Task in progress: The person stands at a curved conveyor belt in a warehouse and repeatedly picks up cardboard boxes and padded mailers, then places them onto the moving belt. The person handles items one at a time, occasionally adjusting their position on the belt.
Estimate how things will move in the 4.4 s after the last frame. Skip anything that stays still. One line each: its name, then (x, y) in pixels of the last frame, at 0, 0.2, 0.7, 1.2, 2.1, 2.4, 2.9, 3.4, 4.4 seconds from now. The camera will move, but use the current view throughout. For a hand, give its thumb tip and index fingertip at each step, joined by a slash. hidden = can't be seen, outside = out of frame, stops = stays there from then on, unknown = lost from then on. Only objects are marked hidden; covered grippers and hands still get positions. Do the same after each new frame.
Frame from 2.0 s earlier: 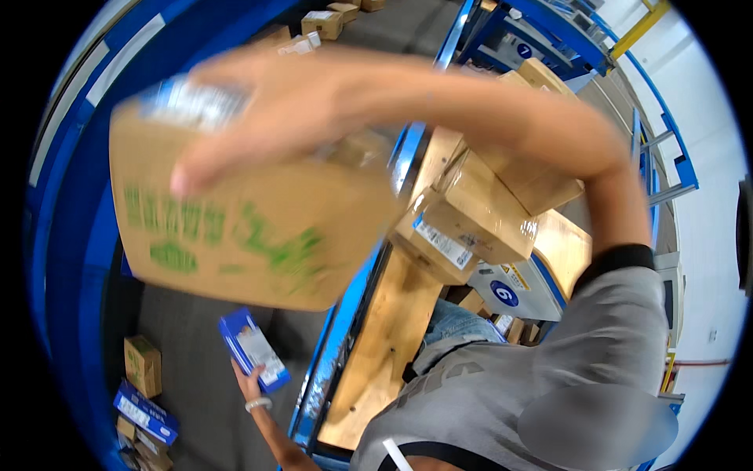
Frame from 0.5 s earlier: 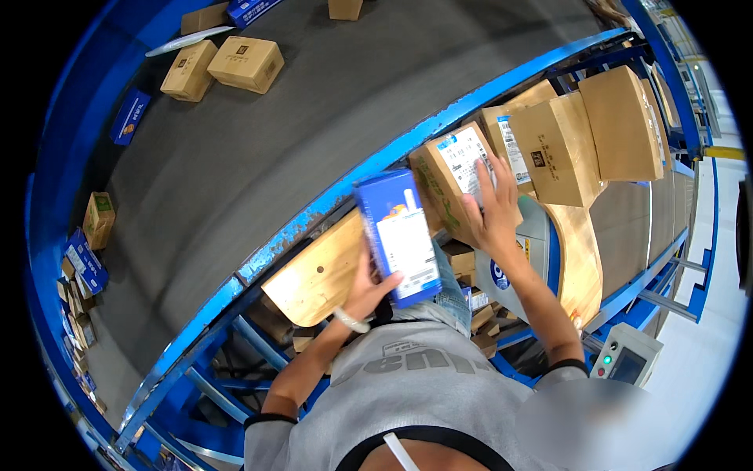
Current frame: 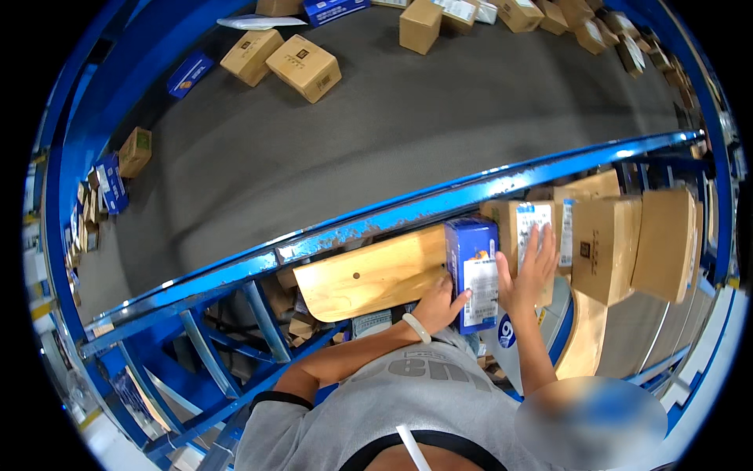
small blue box: (474, 274) (476, 265) (486, 248) stops
cardboard box with black logo and label: (304, 67) (304, 67) (273, 66) (284, 107) (588, 256) (687, 273) (643, 298) (658, 341) (658, 341)
plain cardboard box: (420, 26) (420, 26) (376, 28) (345, 58) (627, 294) (629, 308) (656, 277) stops
small labelled cardboard box: hidden hidden hidden hidden (609, 92) (609, 92) (609, 92) (609, 92) (562, 55)
long labelled cardboard box: hidden hidden hidden hidden (660, 152) (660, 152) (660, 152) (660, 152) (620, 121)
left hand: (468, 290)/(459, 277) (454, 262)/(451, 257) (304, 67)/(262, 76) (263, 143)/(250, 107) (528, 247)/(526, 242) (650, 227)/(645, 228) (660, 323)/(651, 285) (603, 297)/(618, 271) (549, 69)/(531, 38)
right hand: (505, 253)/(537, 227) (510, 217)/(536, 189) (416, 54)/(394, 20) (341, 78)/(342, 50) (605, 324)/(592, 322) (596, 329)/(592, 320) (651, 371)/(648, 361) (667, 287)/(669, 280) (606, 128)/(626, 142)

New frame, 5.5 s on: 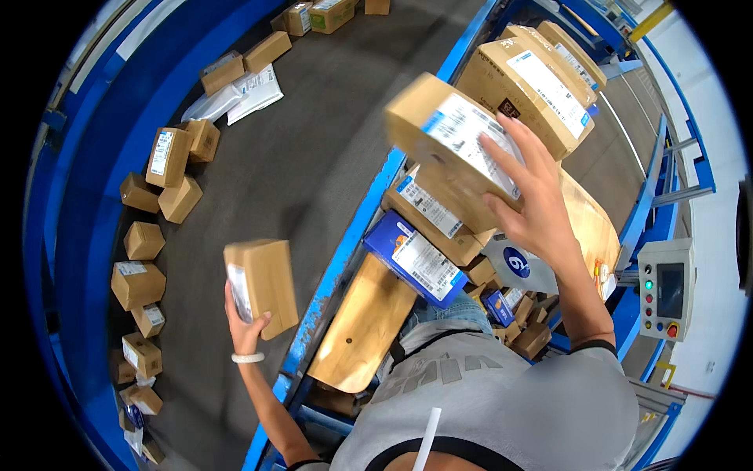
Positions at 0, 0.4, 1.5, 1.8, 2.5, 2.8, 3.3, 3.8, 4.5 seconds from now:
small labelled cardboard box: (261, 286) (427, 244) (437, 173) (437, 173) (437, 173) (437, 173) (437, 173) hidden hidden
long labelled cardboard box: (459, 147) (447, 145) (540, 129) stops
white padded mailer: (255, 94) (255, 94) (255, 94) (255, 94) (260, 92) (307, 127) (330, 109) (468, 80) (539, 59)
cardboard box with green print: (333, 13) (333, 13) (333, 13) (333, 13) (333, 37) (345, 35) (404, 51) (523, 69) hidden
left hand: (268, 314)/(235, 283) (378, 269)/(435, 232) (365, 171)/(355, 157) (282, 178)/(284, 179) (253, 138)/(254, 141) (289, 166)/(290, 169) (301, 184)/(297, 184) (410, 144)/(399, 131) (541, 75)/(532, 90)
right hand: (484, 203)/(478, 139) (503, 190)/(507, 138) (325, 169)/(311, 163) (308, 127)/(305, 108) (340, 47)/(320, 26) (343, 60)/(330, 42) (370, 80)/(365, 56) (505, 70)/(511, 49) (586, 30)/(581, 30)

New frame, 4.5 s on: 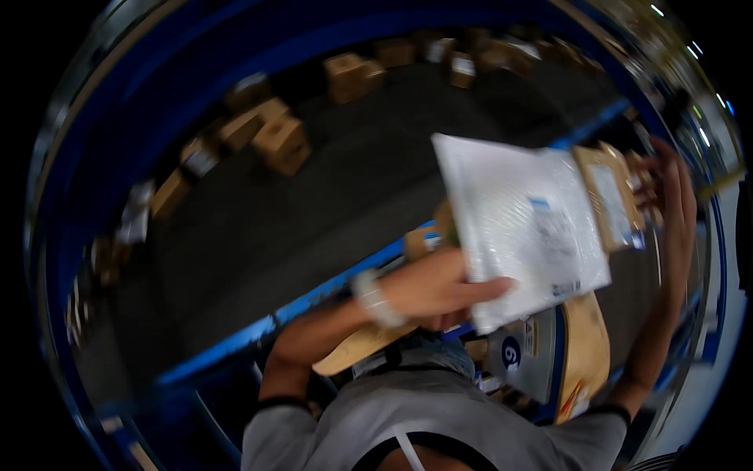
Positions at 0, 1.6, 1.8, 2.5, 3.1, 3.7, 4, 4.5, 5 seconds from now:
white padded mailer: (524, 230) (595, 231) stops
cardboard box with black logo and label: (282, 144) (278, 197) (271, 207) (281, 170) (278, 146) outside hidden hidden (656, 382)
narrow labelled cardboard box: (461, 71) (430, 89) (427, 91) (318, 129) (327, 119) outside (708, 381) (683, 406) hidden
left hand: (507, 287)/(487, 298) (269, 226)/(261, 225) (258, 229)/(257, 231) (276, 205)/(270, 197) (271, 162)/(266, 154) outside outside (710, 335)/(699, 351) (608, 357)/(603, 375)
right hand: (662, 164)/(643, 145) (425, 94)/(459, 93) (415, 93)/(444, 82) (310, 201)/(334, 163) (307, 146)/(331, 110) unknown

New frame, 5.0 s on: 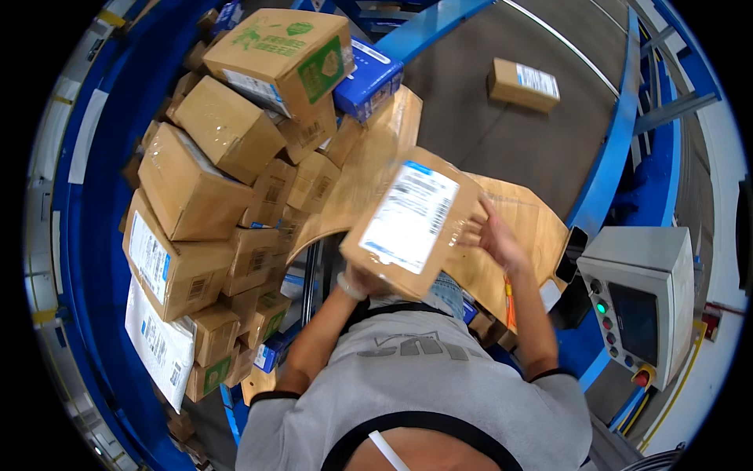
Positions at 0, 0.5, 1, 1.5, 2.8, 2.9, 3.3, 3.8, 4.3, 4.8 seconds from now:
cardboard box with black logo and label: (411, 221) (459, 219) outside outside outside outside outside hidden hidden hidden
cardboard box with green print: (282, 59) (282, 59) (282, 59) (295, 10) (469, 22) (469, 22) (469, 22) (469, 22) (469, 22) hidden
taped cardboard box: (229, 127) (229, 127) (229, 127) (229, 127) (229, 127) (229, 127) (229, 127) (205, 125) (370, 173) (456, 218)
left hand: (373, 231)/(411, 231) (450, 185)/(458, 179) (365, 200)/(374, 191) (353, 213)/(357, 199) (385, 205)/(382, 186) (371, 201)/(369, 182) (351, 214)/(348, 193) (347, 239)/(341, 212) (353, 226)/(323, 188) (462, 210)/(441, 176)
right hand: (488, 210)/(474, 194) (481, 237)/(462, 235) (382, 105)/(415, 63) (329, 49)/outside (393, 78)/(404, 85) (371, 77)/(395, 77) (263, 145)/(284, 63) (264, 155)/(219, 109) (470, 155)/(443, 157) (486, 225)/(471, 222)

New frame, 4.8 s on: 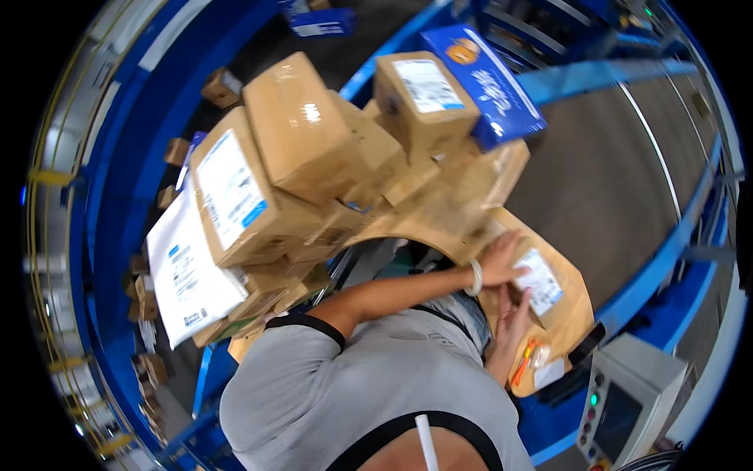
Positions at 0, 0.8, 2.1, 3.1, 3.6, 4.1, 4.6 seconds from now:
cardboard box with black logo and label: (241, 191) (241, 191) (241, 191) (302, 208) (530, 288) (592, 228) (658, 212)
white padded mailer: (191, 271) (191, 271) (191, 271) (191, 271) (191, 271) (191, 271) (180, 260)
taped cardboard box: (527, 278) (664, 151) hidden hidden hidden hidden hidden
taped cardboard box: (304, 127) (295, 122) (519, 273) (698, 159) (698, 159) hidden hidden
left hand: (527, 269)/(521, 229) (359, 234)/(404, 209) (481, 271)/(513, 262) (328, 283)/(335, 230) (491, 287)/(477, 275) (496, 291)/(497, 275) (146, 334)/(135, 321)
right hand: (539, 289)/(525, 280) (332, 169)/(322, 139) (517, 298)/(516, 294) (324, 155)/(322, 110) (527, 316)/(529, 315) (587, 222)/(565, 224) (227, 200)/(243, 195)

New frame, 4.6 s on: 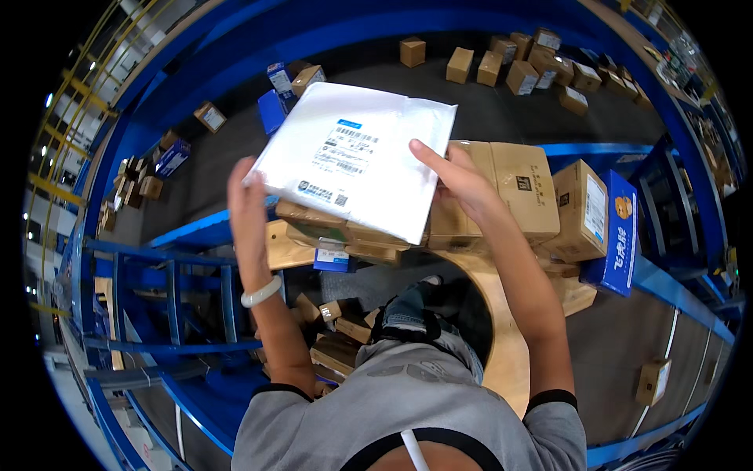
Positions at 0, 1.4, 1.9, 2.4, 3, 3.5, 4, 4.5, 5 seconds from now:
long labelled cardboard box: hidden (398, 166) (494, 185) (514, 372) (602, 375) stops
white padded mailer: (353, 159) (643, 375) (643, 375) (643, 375) hidden hidden hidden hidden hidden
cardboard box with green print: (312, 221) (330, 159) (355, 162) (534, 315) (545, 308) (546, 373) (626, 353) stops
cardboard box with black logo and label: (576, 212) (576, 212) (576, 212) (576, 212) (576, 212) (576, 212) (576, 212) (595, 215) (588, 297)
left hand: (254, 178)/(247, 159) (290, 158)/(316, 155) (280, 234)/(345, 186) (527, 288)/(541, 281) (506, 302)/(525, 282) (544, 364)/(566, 358) (529, 252)/(544, 238) (560, 262)/(566, 270) (529, 290)/(531, 299)
right hand: (419, 154)/(420, 157) (404, 167)/(428, 159) (474, 250)/(503, 197) (510, 381)/(505, 376) (562, 376)/(547, 368) (532, 370)/(529, 360) (620, 256)/(620, 253) (617, 179)/(615, 187) (566, 300)/(602, 308)

